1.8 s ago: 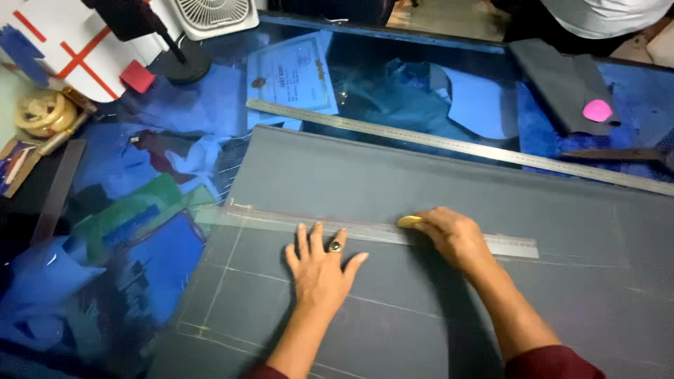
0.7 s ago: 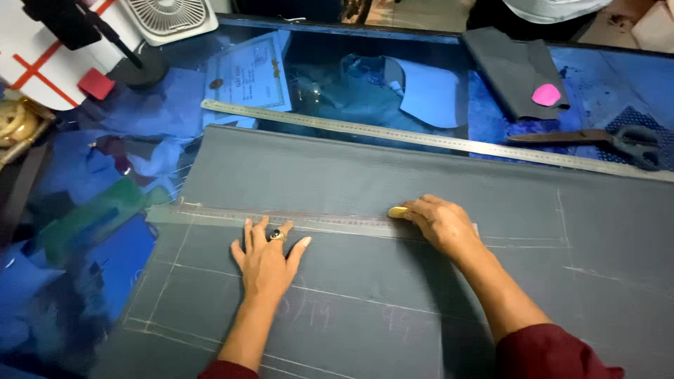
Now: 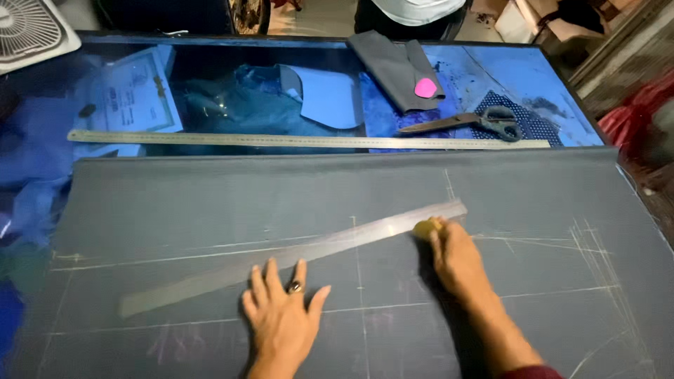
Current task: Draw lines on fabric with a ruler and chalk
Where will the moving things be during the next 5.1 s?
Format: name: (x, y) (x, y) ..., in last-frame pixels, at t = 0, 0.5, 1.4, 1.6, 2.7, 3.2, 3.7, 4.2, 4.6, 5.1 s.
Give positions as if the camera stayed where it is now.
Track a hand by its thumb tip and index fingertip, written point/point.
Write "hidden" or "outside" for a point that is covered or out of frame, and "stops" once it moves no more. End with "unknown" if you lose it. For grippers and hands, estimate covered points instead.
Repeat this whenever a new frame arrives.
clear plastic ruler: (300, 254) (337, 239) (335, 236) (335, 236) (327, 239) (329, 238) (328, 235) (321, 243) (332, 253) (313, 261)
yellow tailor's chalk: (427, 228) (450, 219) (451, 219) (453, 217) (421, 193) (449, 197) (454, 204) (459, 204) (448, 180) (448, 182)
left hand: (325, 289)/(300, 264) (388, 268)/(357, 243) (407, 252)/(378, 221) (408, 253)/(379, 226) (427, 243)/(392, 220) (379, 244)/(355, 229) (167, 289)/(140, 300) (340, 231)/(326, 239) (339, 246)/(323, 258) (332, 248)/(318, 262)
right hand: (432, 236)/(436, 220) (456, 224)/(449, 207) (458, 223)/(450, 211) (460, 221)/(462, 222) (429, 191)/(422, 189) (457, 204)/(459, 200) (461, 207)/(462, 204) (466, 209)/(466, 205) (457, 183)/(452, 178) (457, 183)/(450, 180)

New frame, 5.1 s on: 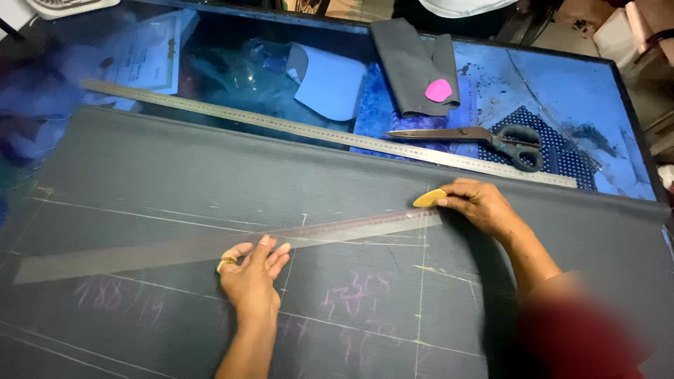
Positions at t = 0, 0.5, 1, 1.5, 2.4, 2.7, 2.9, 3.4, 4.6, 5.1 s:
clear plastic ruler: (240, 246) (208, 239) (208, 233) (177, 221) (112, 207) (96, 201) (79, 199) (41, 195) outside outside
yellow tailor's chalk: (430, 199) (422, 203) (402, 206) (385, 209) (304, 210) (287, 210) (252, 209) (240, 205) (148, 198) (118, 194)
left hand: (263, 238)/(248, 249) (264, 236)/(251, 244) (254, 232)/(238, 237) (218, 223)/(203, 227) (178, 216)/(166, 220) (143, 209)/(133, 212) (138, 209)/(127, 213) (83, 201)/(74, 205) (37, 194)/(28, 198) outside
right hand: (439, 203)/(434, 198) (431, 206)/(425, 199) (411, 206)/(409, 202) (393, 212)/(391, 206) (313, 212)/(312, 209) (295, 213)/(293, 211) (258, 208)/(254, 207) (248, 210)/(247, 204) (153, 200)/(152, 199) (123, 196)/(124, 193)

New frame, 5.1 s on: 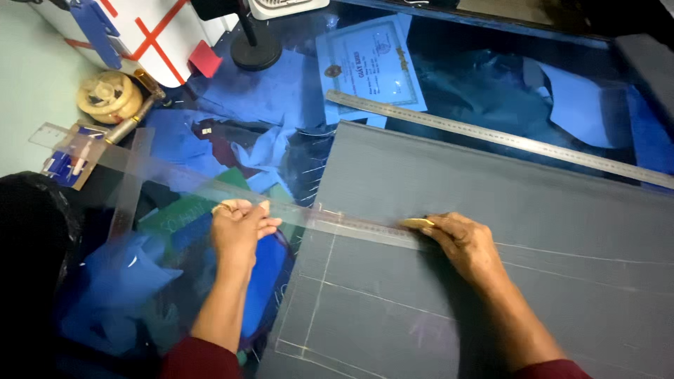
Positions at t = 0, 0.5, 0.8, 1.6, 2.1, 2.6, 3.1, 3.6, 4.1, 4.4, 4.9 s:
clear plastic ruler: (226, 193) (227, 192) (244, 203) (336, 237) (483, 281) (488, 296) (486, 294) (476, 276) (443, 239) (437, 238) (417, 235)
yellow tailor's chalk: (417, 223) (341, 208) (333, 206) (564, 247) (641, 243) (627, 244) (624, 243) (631, 243) (630, 243) (632, 243) (621, 244)
left hand: (267, 203)/(252, 203) (270, 205)/(255, 206) (263, 205)/(251, 204) (352, 237)/(341, 241) (503, 278)/(473, 279) (491, 290)/(476, 297) (493, 290)/(475, 295) (489, 271)/(460, 275) (461, 237)/(437, 242) stops
right hand: (427, 227)/(423, 223) (349, 213)/(347, 208) (341, 212)/(342, 209) (572, 260)/(573, 260) (655, 251)/(650, 244) (641, 251)/(630, 241) (639, 249)/(630, 242) (645, 247)/(641, 240) (646, 248)/(639, 242) (646, 249)/(641, 241) (633, 249)/(628, 243)

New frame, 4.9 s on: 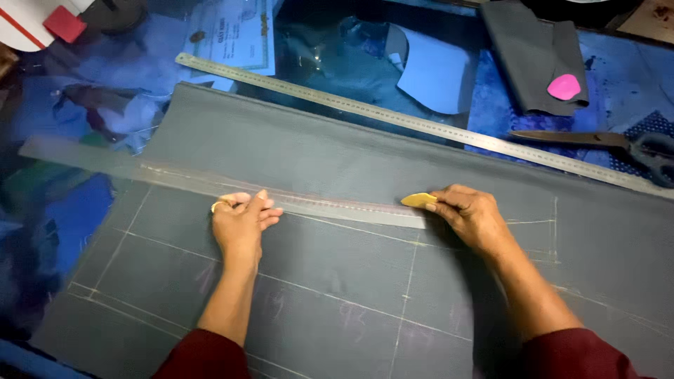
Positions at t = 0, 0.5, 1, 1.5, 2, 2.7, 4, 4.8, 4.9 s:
clear plastic ruler: (219, 188) (191, 175) (166, 166) (125, 159) (96, 154) (81, 148) (251, 208) (387, 244) (382, 245)
yellow tailor's chalk: (419, 200) (380, 196) (337, 190) (291, 181) (278, 178) (219, 169) (449, 199) (557, 200) (556, 201)
left hand: (264, 193)/(247, 196) (246, 184)/(231, 186) (223, 179)/(210, 182) (182, 172)/(170, 175) (137, 161)/(126, 164) (122, 158)/(113, 161) (272, 208)/(259, 214) (400, 238)/(384, 249) (396, 237)/(376, 248)
right hand: (428, 204)/(426, 199) (389, 201)/(386, 196) (346, 193)/(343, 189) (299, 185)/(295, 181) (287, 182)/(288, 180) (228, 174)/(224, 170) (455, 211)/(459, 213) (569, 206)/(560, 197) (565, 203)/(559, 197)

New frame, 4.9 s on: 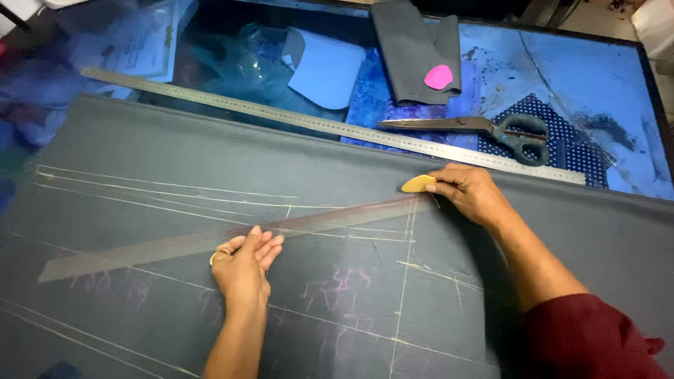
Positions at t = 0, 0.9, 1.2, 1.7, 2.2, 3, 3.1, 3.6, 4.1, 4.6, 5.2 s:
clear plastic ruler: (244, 235) (228, 223) (209, 215) (199, 207) (165, 200) (182, 204) (185, 222) (231, 277) (231, 263) (265, 279) (389, 277)
yellow tailor's chalk: (419, 184) (419, 185) (406, 188) (386, 191) (361, 194) (230, 198) (226, 208) (414, 300) (500, 275) (452, 351) (456, 314)
gray cut fabric panel with chalk marks: (276, 308) (276, 308) (276, 308) (276, 308) (276, 308) (276, 308) (276, 308) (276, 308) (276, 308) (263, 291) (260, 307)
left hand: (256, 226)/(241, 238) (253, 216)/(238, 225) (255, 211)/(241, 218) (242, 209)/(228, 214) (218, 203)/(204, 209) (200, 200)/(193, 205) (195, 217)/(188, 221) (213, 260)/(206, 258) (216, 249)/(212, 252) (244, 244)/(241, 239) (395, 256)/(387, 224)
right hand: (426, 186)/(423, 180) (426, 184)/(421, 178) (412, 186)/(409, 182) (394, 193)/(392, 189) (369, 197)/(367, 192) (235, 204)/(236, 201) (234, 214)/(233, 209) (421, 318)/(424, 306) (513, 286)/(520, 291) (460, 367)/(468, 360) (461, 323)/(459, 333)

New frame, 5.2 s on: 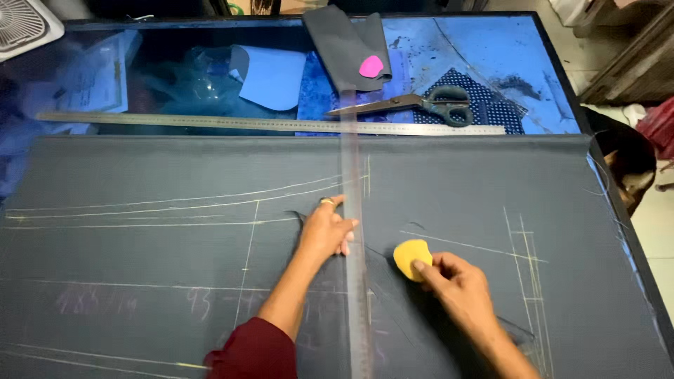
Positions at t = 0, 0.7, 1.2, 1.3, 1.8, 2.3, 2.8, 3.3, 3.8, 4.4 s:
clear plastic ruler: (354, 242) (356, 247) (357, 258) (356, 259) (358, 260) (430, 247) (444, 255) (467, 262) stops
yellow tailor's chalk: (413, 258) (380, 167) (376, 181) (375, 204) (495, 237) (505, 277) (501, 287) (516, 286) stops
left hand: (355, 222)/(345, 197) (354, 268)/(345, 231) (355, 275)/(346, 236) (354, 275)/(345, 236) (347, 219)/(336, 209) (406, 263)/(399, 284) (427, 277)/(406, 246) (429, 289)/(405, 253) (427, 286)/(403, 249) (432, 286)/(406, 248)
right hand: (418, 264)/(418, 273) (382, 168)/(385, 176) (380, 185)/(383, 190) (376, 209)/(380, 215) (492, 241)/(498, 246) (512, 288)/(522, 285) (507, 295)/(509, 268) (524, 294)/(524, 273) stops

